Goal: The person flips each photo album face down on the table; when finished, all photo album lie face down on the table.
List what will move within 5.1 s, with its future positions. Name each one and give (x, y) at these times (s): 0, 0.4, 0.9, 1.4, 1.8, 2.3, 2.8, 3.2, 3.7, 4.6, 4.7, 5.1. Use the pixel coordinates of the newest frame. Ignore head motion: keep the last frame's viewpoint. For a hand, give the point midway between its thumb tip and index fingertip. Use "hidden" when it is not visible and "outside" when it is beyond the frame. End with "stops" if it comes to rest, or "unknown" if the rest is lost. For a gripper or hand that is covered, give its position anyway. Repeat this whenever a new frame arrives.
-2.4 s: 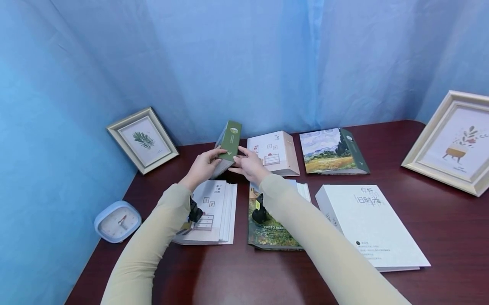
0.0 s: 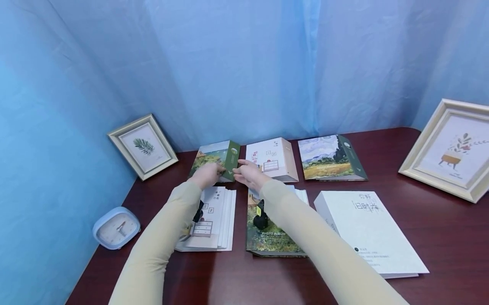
pink illustrated photo album: (209, 219) (209, 219) (209, 219) (209, 219) (209, 219) (209, 219) (202, 216) (203, 216) (203, 216) (200, 211) (199, 209) (203, 206)
left hand: (228, 172) (227, 170) (217, 172) (198, 181) (197, 191) (198, 202) (197, 204) (195, 205) (194, 205) (189, 192) (188, 191) (194, 186)
right hand: (241, 165) (239, 165) (228, 175) (216, 200) (216, 212) (216, 218) (214, 219) (216, 217) (216, 216) (210, 211) (208, 210) (211, 201)

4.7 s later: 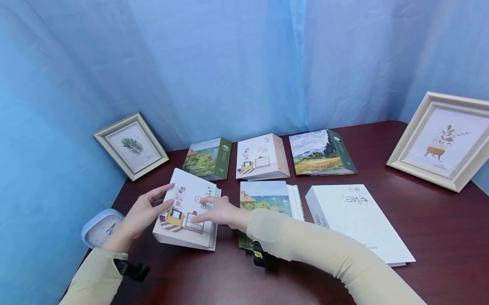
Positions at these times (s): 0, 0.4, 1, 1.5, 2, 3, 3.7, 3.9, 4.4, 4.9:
pink illustrated photo album: (187, 210) (191, 206) (196, 204) (200, 204) (203, 206) (211, 200) (203, 203) (200, 202) (195, 205) (198, 207)
left hand: (179, 190) (185, 185) (192, 188) (198, 192) (200, 198) (213, 205) (206, 208) (203, 208) (203, 213) (207, 218)
right hand: (200, 209) (202, 200) (209, 187) (210, 179) (213, 182) (230, 181) (222, 188) (220, 188) (219, 192) (222, 196)

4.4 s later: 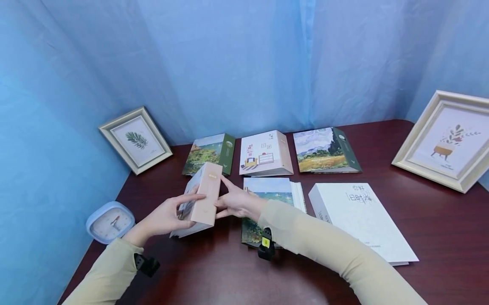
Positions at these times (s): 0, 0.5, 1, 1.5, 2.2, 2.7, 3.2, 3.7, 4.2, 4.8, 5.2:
left hand: (206, 208) (210, 214) (212, 220) (212, 223) (218, 213) (228, 208) (241, 201) (249, 198) (254, 198) stops
right hand: (223, 188) (225, 192) (225, 197) (226, 196) (236, 195) (253, 195) (271, 193) (278, 194) (286, 199) (290, 204) (290, 206)

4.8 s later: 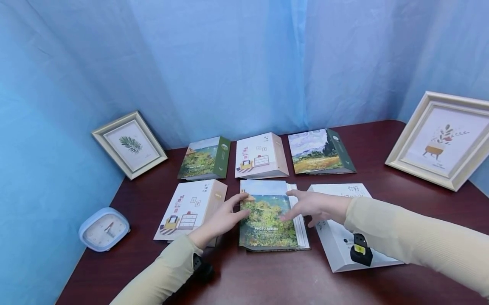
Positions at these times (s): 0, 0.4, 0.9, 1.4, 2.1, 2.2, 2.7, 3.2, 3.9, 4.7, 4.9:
green landscape photo album: (271, 215) (272, 215) (268, 214) (266, 213) (258, 213) (257, 213) (252, 207) (255, 205) (259, 201) (263, 203) (264, 203)
left hand: (254, 200) (254, 200) (255, 202) (256, 203) (249, 200) (248, 199) (244, 190) (247, 185) (257, 184) (261, 196) (261, 199)
right hand: (286, 205) (286, 207) (286, 207) (284, 204) (273, 205) (272, 204) (263, 197) (259, 195) (268, 183) (276, 185) (276, 182)

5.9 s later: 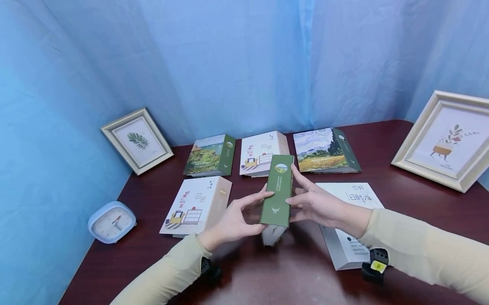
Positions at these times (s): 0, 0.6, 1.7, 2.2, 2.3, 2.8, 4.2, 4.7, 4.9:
green landscape photo album: (277, 199) (268, 199) (263, 206) (263, 210) stops
left hand: (275, 209) (273, 209) (282, 224) (286, 228) (286, 229) (285, 230) (300, 195) (321, 190) (327, 195)
right hand: (292, 180) (290, 185) (291, 196) (294, 200) (293, 199) (294, 197) (357, 182) (374, 193) (377, 196)

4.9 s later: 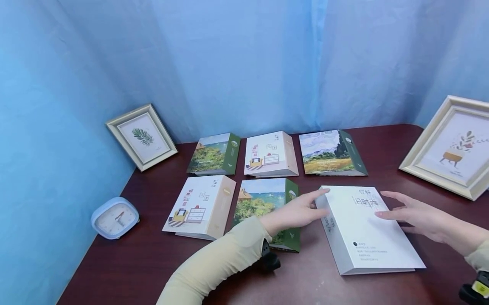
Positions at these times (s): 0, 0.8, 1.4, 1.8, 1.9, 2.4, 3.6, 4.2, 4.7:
large white photo album: (366, 229) (365, 229) (365, 229) (360, 226) (360, 225) (358, 222) (337, 213) (338, 204) (353, 204)
left hand: (334, 198) (338, 206) (343, 210) (338, 208) (337, 207) (336, 201) (323, 187) (330, 180) (339, 184)
right hand: (384, 201) (383, 204) (381, 201) (378, 199) (378, 197) (378, 197) (351, 198) (349, 184) (360, 178)

